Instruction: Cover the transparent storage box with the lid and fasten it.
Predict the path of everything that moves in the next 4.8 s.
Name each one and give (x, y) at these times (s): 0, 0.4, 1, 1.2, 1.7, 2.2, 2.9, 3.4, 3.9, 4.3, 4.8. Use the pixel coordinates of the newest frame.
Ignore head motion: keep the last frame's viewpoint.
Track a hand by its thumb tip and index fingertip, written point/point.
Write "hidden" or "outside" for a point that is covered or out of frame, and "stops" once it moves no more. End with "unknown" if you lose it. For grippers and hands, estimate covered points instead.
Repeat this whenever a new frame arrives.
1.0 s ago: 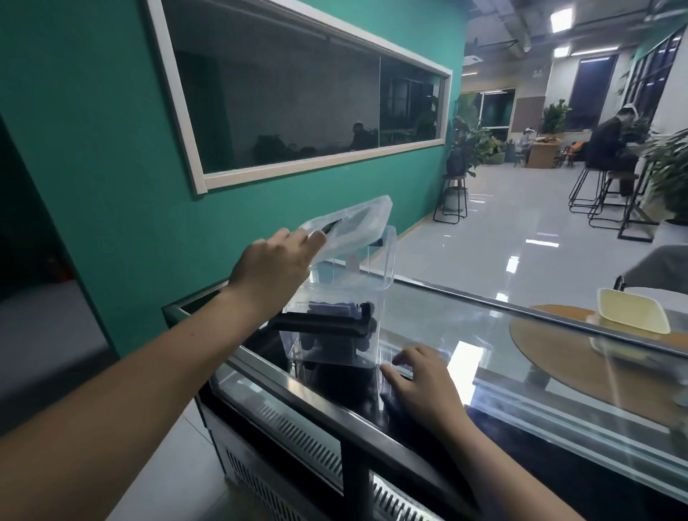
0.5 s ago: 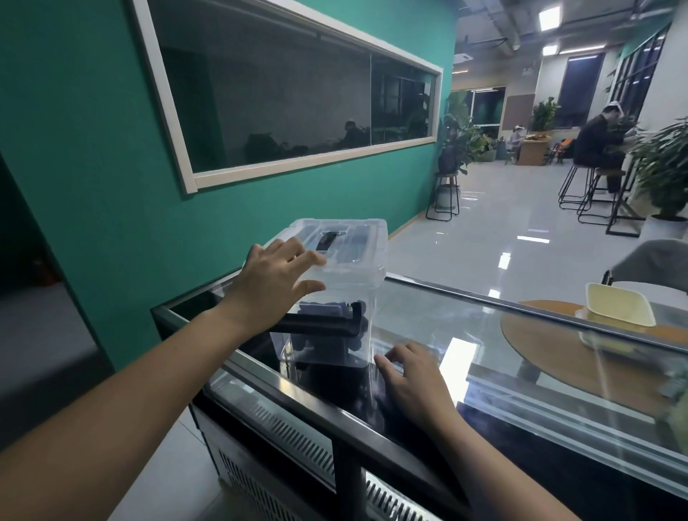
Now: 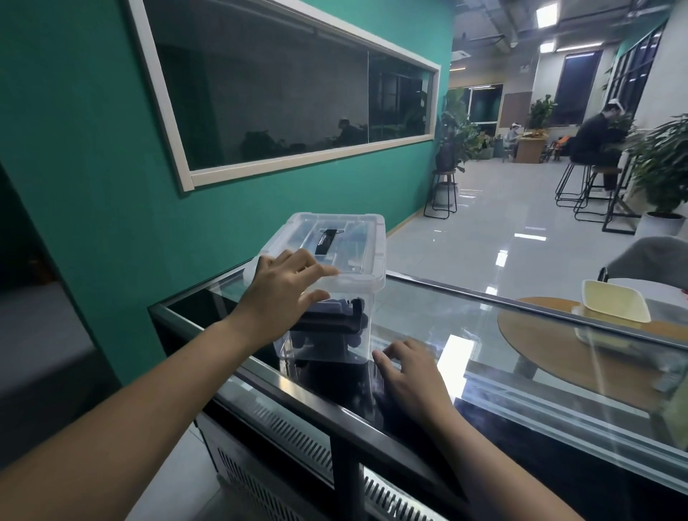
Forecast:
clear plastic lid with black handle: (325, 245) (318, 246) (305, 246) (303, 246) (329, 251) (341, 259) stops
transparent storage box: (326, 306) (319, 305) (310, 303) (312, 303) (335, 311) (348, 321) stops
left hand: (323, 295)/(331, 270) (292, 296)/(304, 275) (296, 265)/(294, 257) (337, 283)/(324, 253) (324, 291)/(338, 263) (318, 303)/(334, 275) (303, 269)/(308, 258) (274, 261)/(245, 272) (271, 266)/(270, 283) (266, 273)/(253, 271) (258, 273)/(260, 274)
right hand: (377, 351)/(383, 364) (381, 348)/(385, 360) (382, 348)/(387, 360) (383, 348)/(387, 360) (401, 337)/(400, 347) (474, 285)/(438, 310) (410, 255)/(422, 264) (417, 255)/(428, 263) (427, 256)/(430, 264) (421, 251)/(429, 259) (420, 253)/(431, 259)

